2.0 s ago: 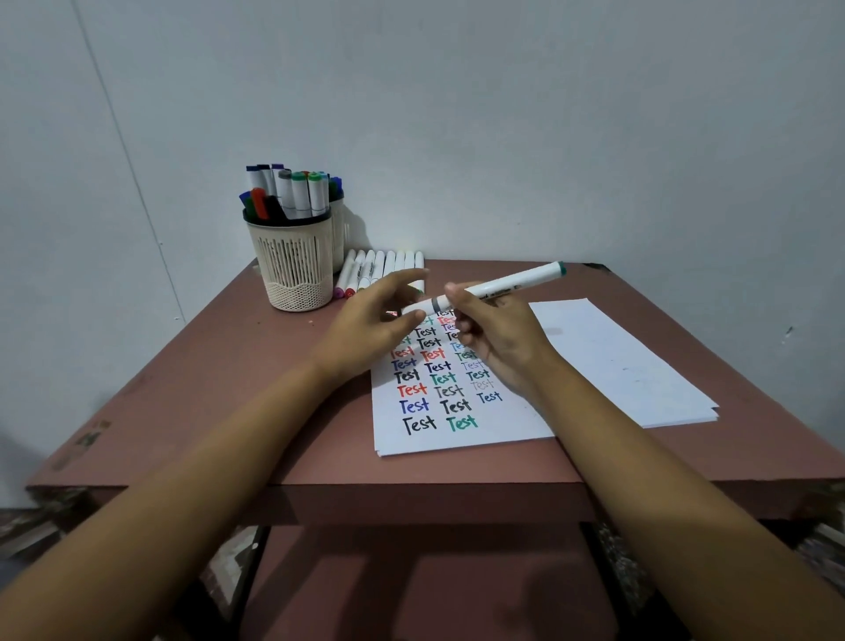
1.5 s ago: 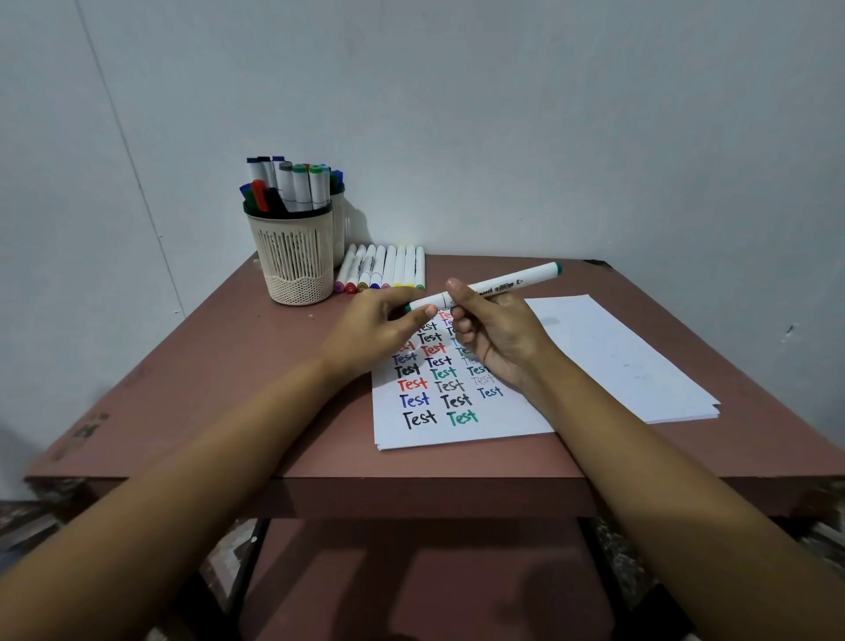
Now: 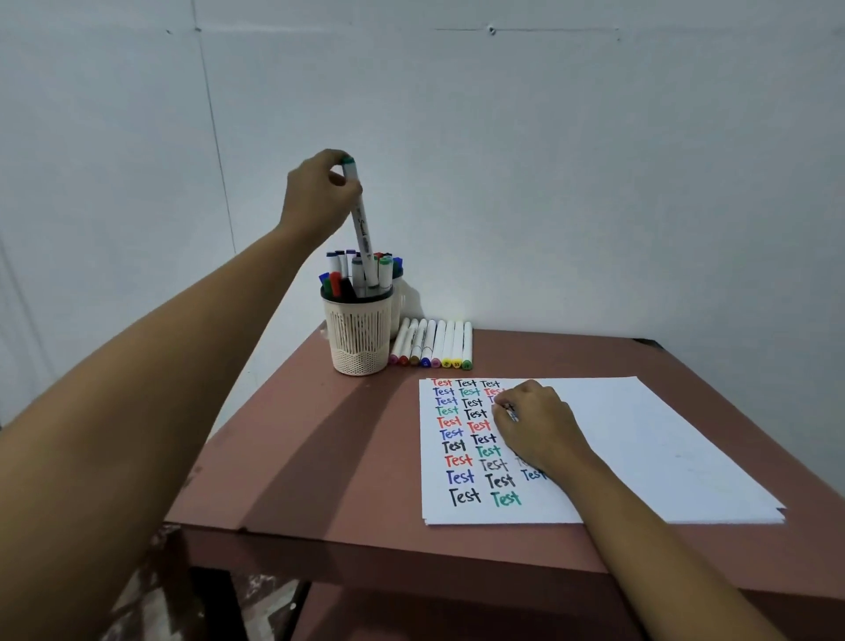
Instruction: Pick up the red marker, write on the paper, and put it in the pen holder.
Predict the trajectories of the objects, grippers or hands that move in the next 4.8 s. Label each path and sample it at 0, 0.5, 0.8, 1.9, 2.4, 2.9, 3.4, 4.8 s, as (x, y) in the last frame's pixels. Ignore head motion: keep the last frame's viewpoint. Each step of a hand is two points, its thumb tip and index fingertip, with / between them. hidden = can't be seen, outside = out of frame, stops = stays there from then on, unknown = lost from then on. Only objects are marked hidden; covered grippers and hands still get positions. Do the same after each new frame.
white marker with dark green ends: (359, 218) (369, 261) (372, 274) hidden hidden hidden hidden hidden
white marker with green ends: (467, 345) (467, 345) (467, 345) (465, 342) (487, 335) (511, 368) (520, 379) (632, 415)
left hand: (348, 179)/(351, 159) (368, 244)/(368, 232) (366, 271)/(371, 257) (440, 386)/(435, 369) (441, 384)/(436, 369) (460, 386)/(464, 346) (482, 390)/(476, 372) (422, 375)/(429, 366)
right hand: (496, 398)/(493, 393) (494, 398)/(492, 390) (495, 398)/(493, 390) (456, 370)/(464, 368) (493, 341)/(495, 347) (555, 364)/(544, 359) (518, 367)/(519, 377) (545, 404)/(575, 416)

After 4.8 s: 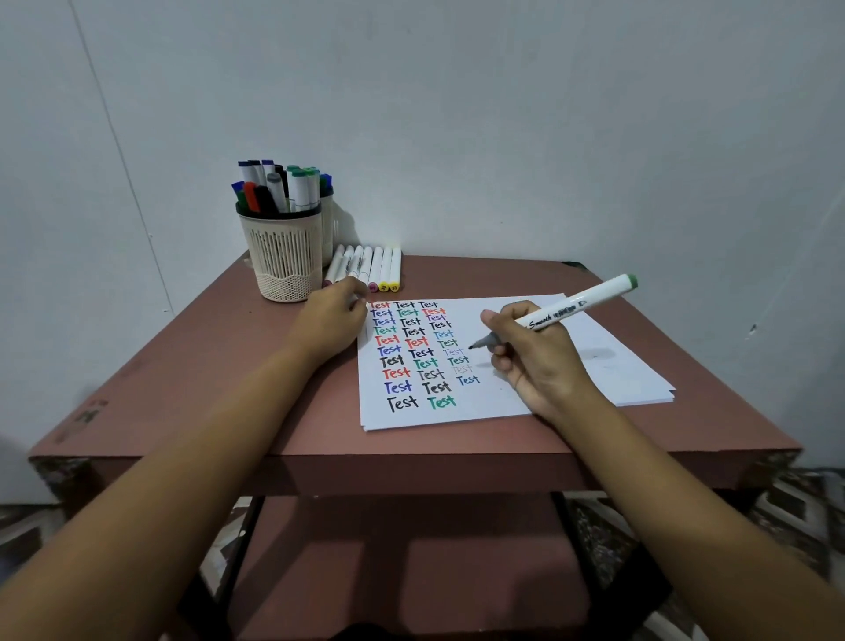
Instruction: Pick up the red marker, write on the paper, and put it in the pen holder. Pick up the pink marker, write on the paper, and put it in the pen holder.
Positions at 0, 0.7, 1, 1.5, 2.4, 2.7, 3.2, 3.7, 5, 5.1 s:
white marker with green ends: (557, 312) (525, 316) (527, 316) (540, 312) (535, 312) (532, 313) (537, 311) (533, 312) (484, 276) (481, 276)
left hand: (357, 296)/(365, 289) (360, 305)/(370, 297) (359, 305)/(371, 297) (360, 304)/(371, 295) (359, 305)/(372, 297) (360, 305)/(371, 297) (360, 305)/(371, 297) (360, 305)/(371, 296) (400, 307)/(405, 266) (401, 309)/(406, 264)
right hand: (479, 314)/(507, 321) (470, 352)/(486, 354) (470, 349)/(486, 353) (478, 340)/(499, 351) (487, 340)/(514, 350) (484, 342)/(511, 352) (490, 340)/(516, 349) (487, 341)/(511, 351) (441, 278)/(437, 285) (440, 280)/(438, 286)

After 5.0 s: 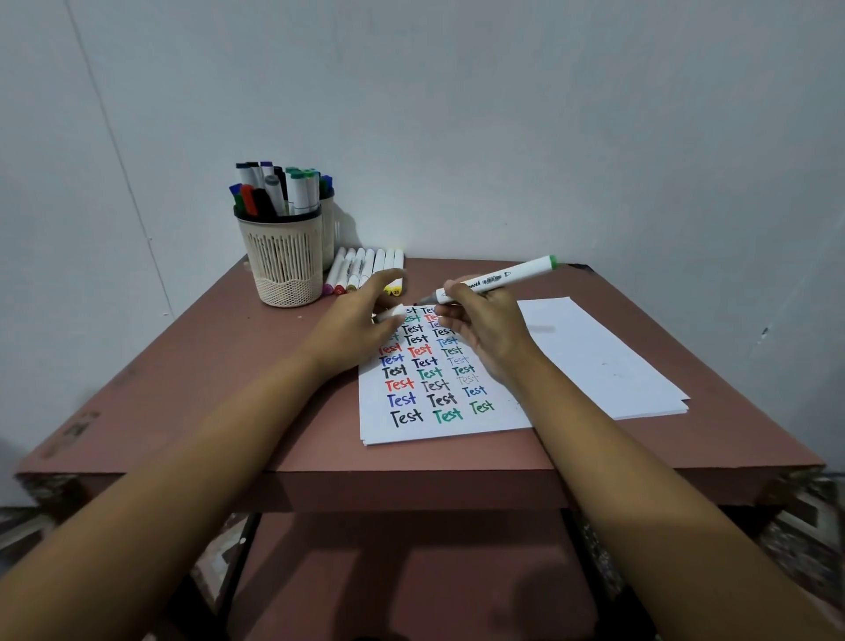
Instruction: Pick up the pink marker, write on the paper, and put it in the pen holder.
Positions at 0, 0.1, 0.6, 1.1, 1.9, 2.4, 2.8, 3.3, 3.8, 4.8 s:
white marker with green ends: (488, 282) (486, 282) (467, 289) (463, 290) (365, 259) (262, 98) (265, 162) (272, 158) (283, 187) hidden
left hand: (402, 314)/(407, 270) (403, 315)/(408, 268) (416, 311)/(415, 266) (422, 309)/(417, 307) (343, 228)/(343, 227) (246, 41)/(229, 5) (259, 131)/(255, 103) (260, 116)/(257, 99) (268, 170)/(276, 174) (372, 312)/(368, 301)
right hand: (444, 284)/(440, 290) (443, 285)/(441, 292) (433, 286)/(430, 295) (429, 287)/(436, 303) (457, 293)/(449, 291) (431, 320)/(427, 315) (432, 321)/(428, 315) (432, 321)/(428, 315) (432, 322)/(428, 317) (414, 286)/(423, 301)

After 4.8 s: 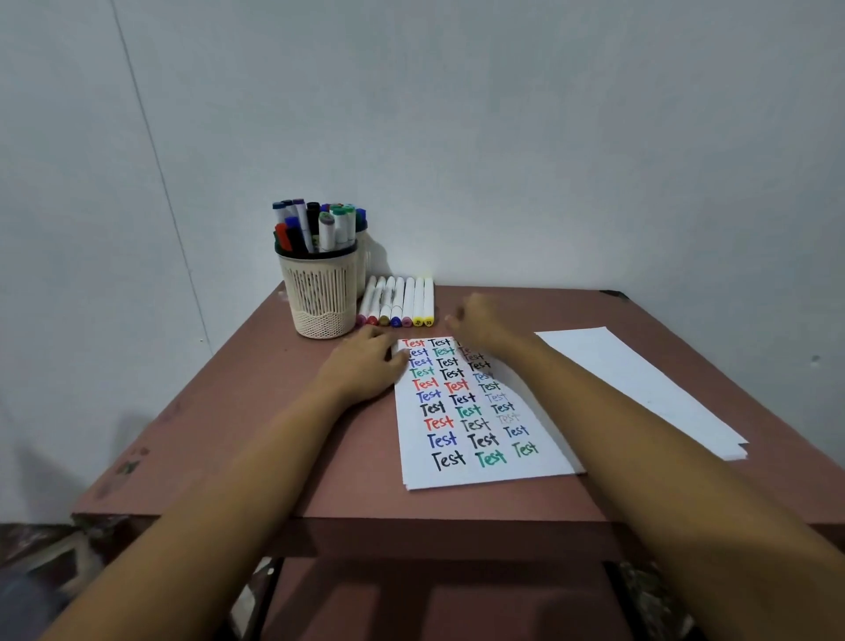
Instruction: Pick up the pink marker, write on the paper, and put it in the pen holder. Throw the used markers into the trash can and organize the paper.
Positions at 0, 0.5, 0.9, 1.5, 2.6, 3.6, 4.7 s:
white marker with yellow ends: (429, 301) (431, 297) (474, 296) (497, 312) (551, 281) (529, 294) (533, 293)
left hand: (406, 344)/(401, 332) (406, 344)/(401, 332) (409, 335)/(403, 313) (453, 321)/(452, 318) (416, 313)/(415, 314) (403, 312)/(408, 315) (405, 312)/(409, 315)
right hand: (447, 318)/(457, 333) (434, 312)/(438, 312) (509, 287)/(497, 296) (549, 277)/(533, 303) (510, 292)/(530, 285) (490, 321)/(494, 317) (494, 318)/(499, 316)

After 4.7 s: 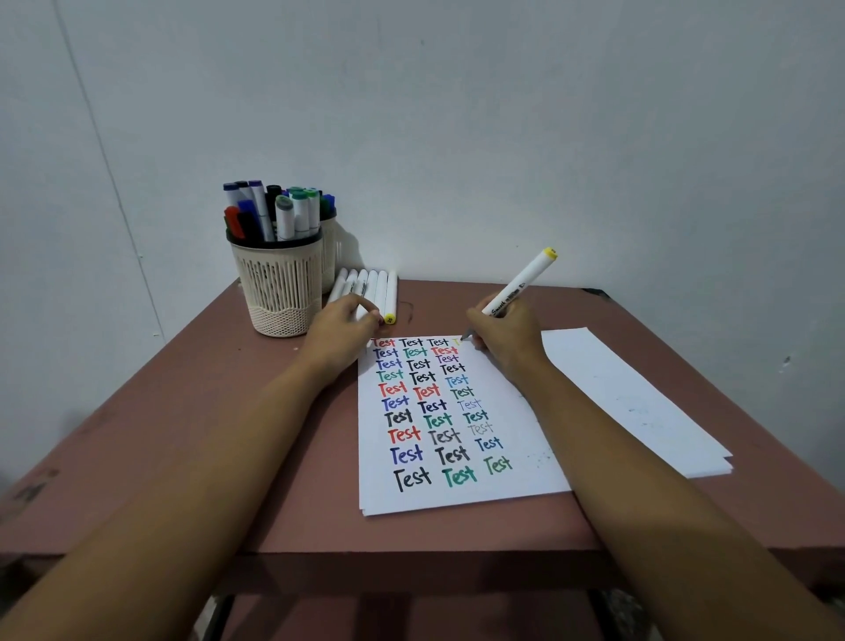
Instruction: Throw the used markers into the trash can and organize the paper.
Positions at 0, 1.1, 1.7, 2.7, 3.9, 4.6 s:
white marker with yellow ends: (512, 291) (523, 288) (521, 289) (507, 274) (476, 294) (365, 264)
left hand: (374, 309)/(379, 312) (375, 310)/(379, 313) (376, 310)/(381, 315) (417, 313)/(419, 282) (426, 314)/(423, 331) (345, 223)/(343, 224)
right hand: (471, 317)/(475, 315) (478, 311)/(486, 311) (479, 311)/(487, 311) (460, 286)/(453, 292) (437, 302)/(432, 310) (455, 315)/(458, 307)

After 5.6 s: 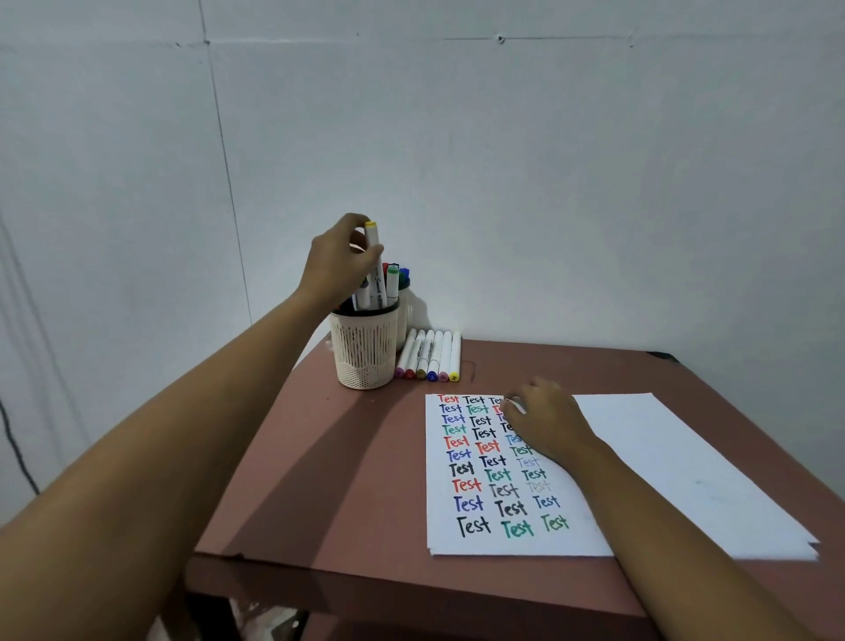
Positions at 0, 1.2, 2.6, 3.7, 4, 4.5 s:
white marker with yellow ends: (375, 267) (384, 290) stops
white marker with lemon yellow ends: (454, 355) (454, 355) (535, 379) (547, 374) (546, 377) (589, 365)
left hand: (378, 239)/(369, 216) (435, 393)/(437, 386) (483, 395)/(490, 357) (506, 389)/(507, 375) (509, 390)/(510, 378) (484, 370)/(477, 360)
right hand: (504, 395)/(506, 391) (494, 376)/(504, 384) (581, 371)/(564, 375) (531, 368)/(526, 373) (528, 372)/(522, 377) (573, 351)/(572, 358)

